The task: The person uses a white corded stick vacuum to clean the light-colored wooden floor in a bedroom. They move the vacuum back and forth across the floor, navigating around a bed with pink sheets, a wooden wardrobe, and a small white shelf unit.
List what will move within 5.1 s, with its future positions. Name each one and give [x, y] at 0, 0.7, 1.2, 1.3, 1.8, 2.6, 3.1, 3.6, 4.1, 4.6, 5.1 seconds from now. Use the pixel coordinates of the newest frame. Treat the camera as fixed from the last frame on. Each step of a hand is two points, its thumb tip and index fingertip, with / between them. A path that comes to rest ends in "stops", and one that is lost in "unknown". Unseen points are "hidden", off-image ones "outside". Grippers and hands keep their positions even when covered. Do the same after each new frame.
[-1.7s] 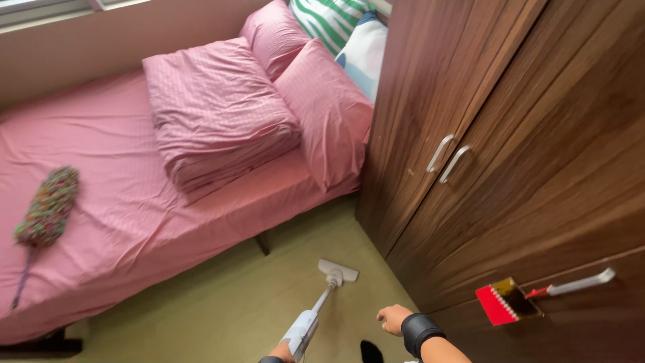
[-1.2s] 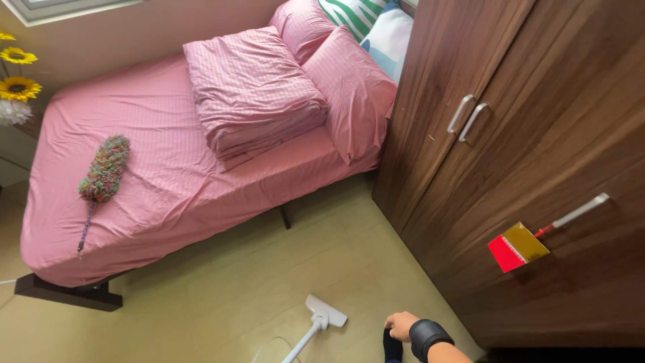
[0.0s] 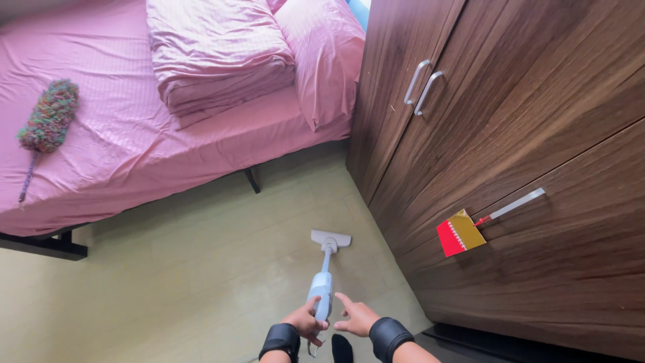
white corded stick vacuum: [322, 282] [340, 296] [321, 300] [309, 304] [240, 334] [147, 331] [137, 274] [126, 258] [132, 263] [120, 254] [79, 260]
left hand: [326, 326]/[321, 296] [352, 326]/[339, 308] [322, 324]/[312, 324] [310, 332]/[297, 328] [230, 355]/[223, 346] [142, 357]/outside [143, 295]/[137, 306] [140, 276]/[134, 283] [116, 300]/[126, 297] [54, 310]/[55, 307] outside
right hand: [336, 326]/[337, 291] [347, 337]/[352, 308] [315, 338]/[318, 306] [304, 349]/[307, 313] outside/[225, 349] outside/[167, 343] [155, 315]/[153, 287] [126, 295]/[128, 263] [130, 306]/[146, 293] [126, 285]/[134, 272] [86, 292]/[98, 275]

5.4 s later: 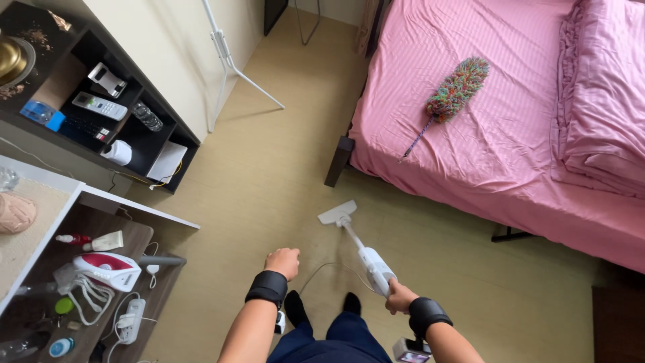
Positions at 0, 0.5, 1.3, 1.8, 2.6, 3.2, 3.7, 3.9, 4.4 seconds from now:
white corded stick vacuum: [371, 260] [343, 246] [313, 216] [294, 176] [305, 117] [302, 87] [303, 57] [307, 50] [314, 31]
left hand: [296, 262]/[295, 258] [261, 245]/[261, 240] [229, 191]/[233, 186] [195, 171]/[200, 168] [230, 115]/[233, 116] [250, 75]/[254, 76] [252, 46]/[255, 48] [256, 41]/[259, 44] [269, 32]/[270, 36]
right hand: [387, 303]/[387, 286] [366, 286]/[364, 268] [312, 248]/[327, 240] [283, 197]/[300, 196] [294, 133]/[308, 136] [290, 99]/[305, 103] [289, 68]/[305, 74] [294, 61]/[308, 66] [300, 42]/[313, 46]

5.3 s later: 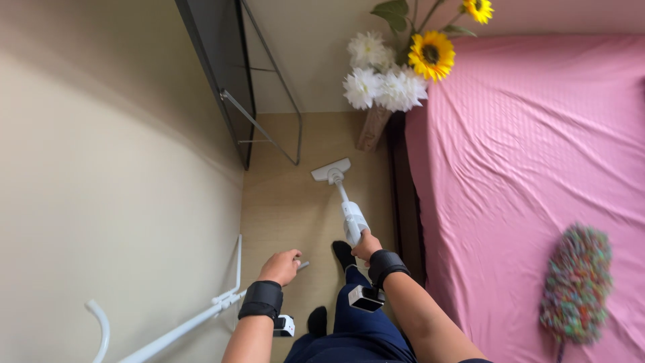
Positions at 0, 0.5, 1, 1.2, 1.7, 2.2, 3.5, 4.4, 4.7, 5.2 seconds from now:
white corded stick vacuum: [352, 213] [365, 292] [368, 296] [370, 283] [332, 240] [316, 198] [371, 337] [354, 294] [354, 261] [344, 276]
left hand: [298, 262]/[299, 254] [303, 321]/[304, 310] [311, 322]/[312, 311] [305, 315]/[305, 306] [287, 284]/[286, 277] [293, 261]/[291, 256] outside/[292, 357] [266, 357]/[265, 348] [290, 323]/[289, 318] [335, 316]/[323, 295]
right hand: [352, 253]/[361, 234] [376, 344]/[381, 315] [388, 334]/[385, 324] [393, 324]/[388, 311] [359, 273]/[352, 259] [344, 221]/[337, 210] outside/[374, 362] [348, 340]/[348, 315] [352, 308]/[353, 279] [341, 323]/[345, 289]

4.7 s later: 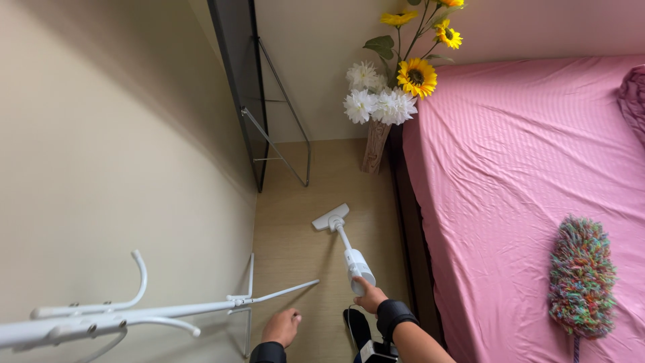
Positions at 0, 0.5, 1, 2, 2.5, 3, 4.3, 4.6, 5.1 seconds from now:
white corded stick vacuum: [355, 260] [347, 277] [319, 341] [296, 329] [339, 276] [365, 221] outside outside outside
left hand: [299, 320]/[297, 316] [339, 306]/[327, 290] outside/[309, 333] outside/[272, 344] [326, 310]/[324, 289] [355, 258]/[351, 241] outside outside outside
right hand: [355, 303]/[355, 278] [346, 320]/[349, 289] outside/[315, 348] [363, 345]/[359, 330] [399, 309]/[391, 299] [417, 288]/[409, 278] outside outside outside

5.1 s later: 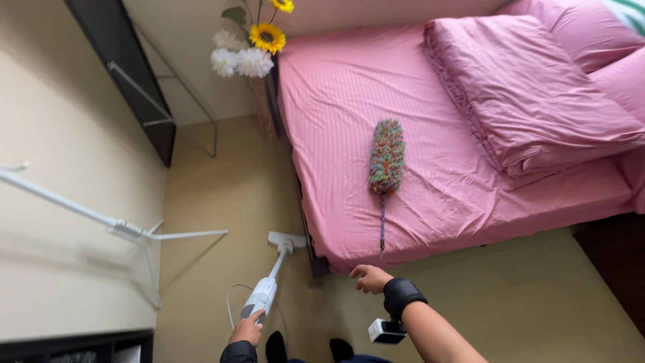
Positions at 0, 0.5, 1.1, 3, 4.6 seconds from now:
white corded stick vacuum: [265, 290] [263, 337] outside hidden outside
left hand: [261, 324]/[263, 308] outside/[267, 359] outside unknown
right hand: [358, 284]/[351, 276] [362, 300]/[353, 291] [359, 362]/[350, 346] outside/[470, 362] outside/[411, 351]

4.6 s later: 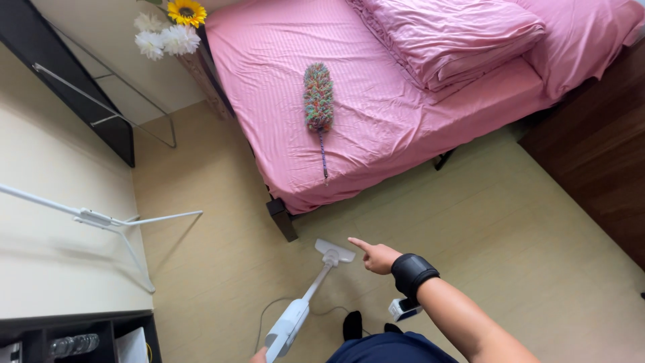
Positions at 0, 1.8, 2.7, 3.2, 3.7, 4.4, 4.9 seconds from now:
white corded stick vacuum: [294, 314] [355, 283] [361, 261] [370, 244] [388, 241] [375, 235] [417, 208]
left hand: [274, 360]/[274, 345] [338, 334]/[337, 314] [346, 305]/[343, 285] [352, 267]/[355, 260] [381, 274]/[373, 260] [354, 256]/[353, 246] [404, 235]/[398, 220]
right hand: [367, 262]/[350, 237] [487, 247]/[468, 224] [448, 245]/[429, 234] [447, 239]/[428, 227] [460, 243]/[443, 230] [466, 232]/[450, 221] [496, 220]/[483, 210]

